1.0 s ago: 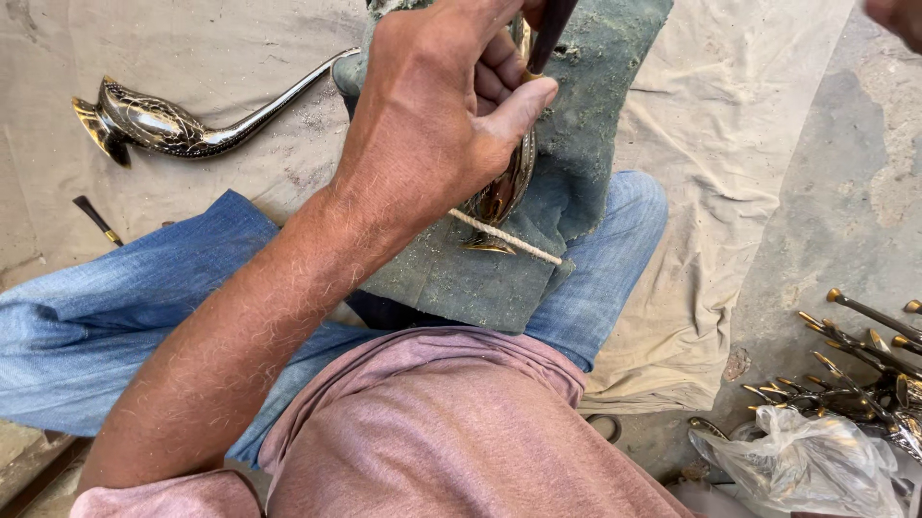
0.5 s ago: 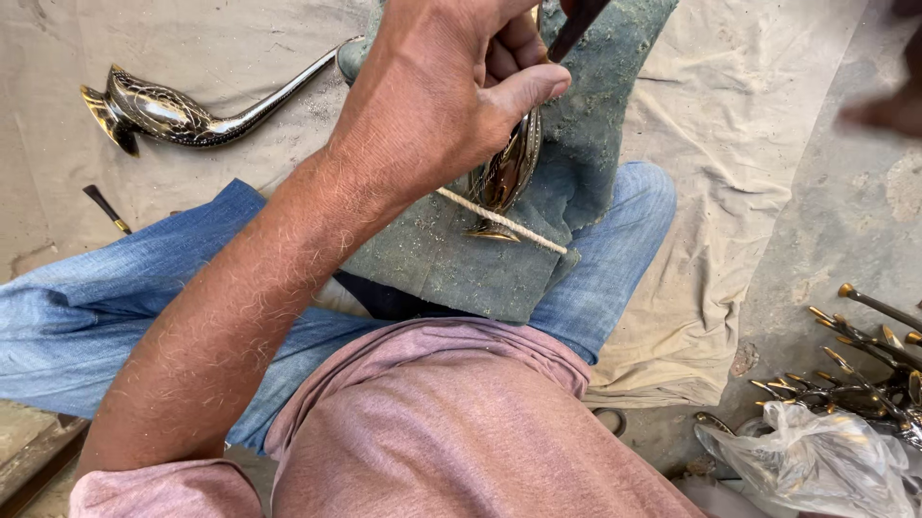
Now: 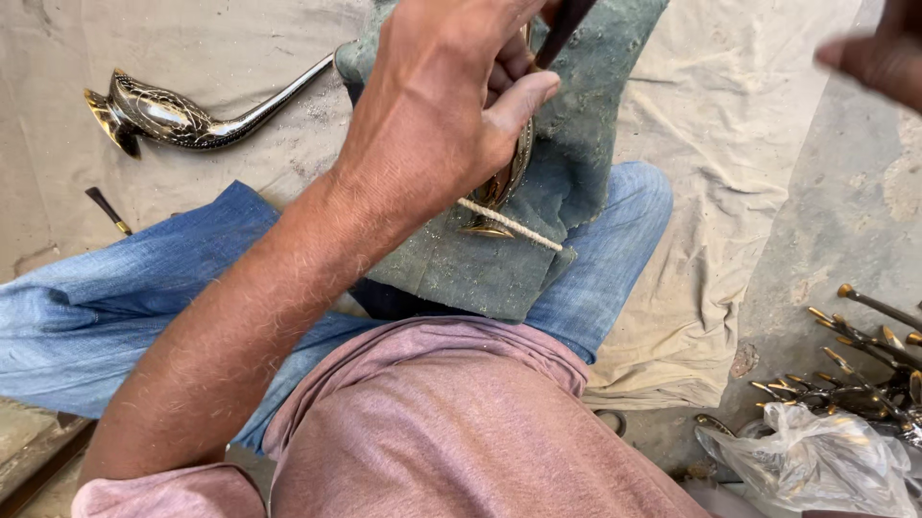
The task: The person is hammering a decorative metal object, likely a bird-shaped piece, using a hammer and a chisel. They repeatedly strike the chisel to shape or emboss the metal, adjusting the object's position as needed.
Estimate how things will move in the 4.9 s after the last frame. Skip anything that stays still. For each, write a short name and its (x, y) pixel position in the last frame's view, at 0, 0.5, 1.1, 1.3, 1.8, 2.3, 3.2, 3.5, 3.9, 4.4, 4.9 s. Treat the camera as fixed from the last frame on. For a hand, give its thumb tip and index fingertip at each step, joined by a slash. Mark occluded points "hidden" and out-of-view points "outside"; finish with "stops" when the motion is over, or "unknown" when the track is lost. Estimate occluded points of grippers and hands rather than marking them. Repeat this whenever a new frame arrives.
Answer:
dark metal chisel: (562, 29) (581, 50) (545, 50) (576, 78) (565, 83) (577, 105) (540, 103) (566, 129) (569, 155) (541, 147) (565, 157)
wooden mallet block: hidden (909, 203) (894, 46) (886, 78) (921, 64) (905, 142) (920, 110) (756, 132) (731, 157) (736, 125) (759, 173)
left hand: (546, 87)/(544, 24) (552, 99)/(562, 32) (555, 99)/(541, 40) (549, 128)/(566, 49) (538, 134)/(544, 56) (542, 147)/(562, 79) (533, 149)/(531, 80) (540, 160)/(551, 107) (545, 173)/(566, 131) (536, 165)/(537, 118) (544, 184)/(564, 146)
right hand: (806, 65)/(822, 81) (811, 95)/(825, 115) (811, 90)/(825, 120) (805, 124)/(820, 132) (821, 130)/(854, 131) (798, 160)/(836, 171) (827, 147)/(859, 188) (786, 210)/(835, 204) (756, 227)/(818, 204) (806, 213)/(837, 191) (763, 235)/(808, 211)

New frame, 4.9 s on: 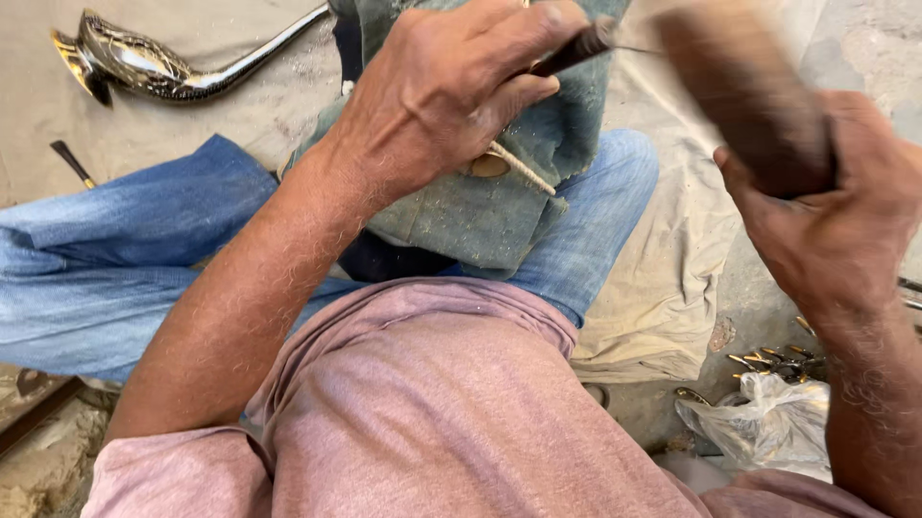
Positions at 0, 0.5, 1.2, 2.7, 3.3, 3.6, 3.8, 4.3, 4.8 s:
dark metal chisel: (571, 52) (555, 65) (538, 97) (531, 68) (547, 94) (544, 87) (527, 106) (521, 69) (548, 89)
wooden mallet block: (746, 98) (869, 141) (681, 118) (840, 98) (731, 114) (852, 107) (703, 127) (863, 185) (800, 106)
left hand: (547, 90)/(571, 32) (529, 102)/(540, 56) (532, 115)/(542, 72) (519, 111)/(526, 61) (519, 117)/(533, 76) (515, 123)/(533, 77) (518, 121)/(532, 81) (519, 101)/(513, 53) (525, 112)/(534, 68)
right hand: (750, 160)/(792, 132) (771, 171)/(810, 152) (744, 187)/(788, 154) (753, 167)/(804, 155) (764, 179)/(805, 165) (787, 171)/(809, 161) (778, 184)/(807, 168) (797, 179)/(812, 176) (773, 165)/(807, 149)

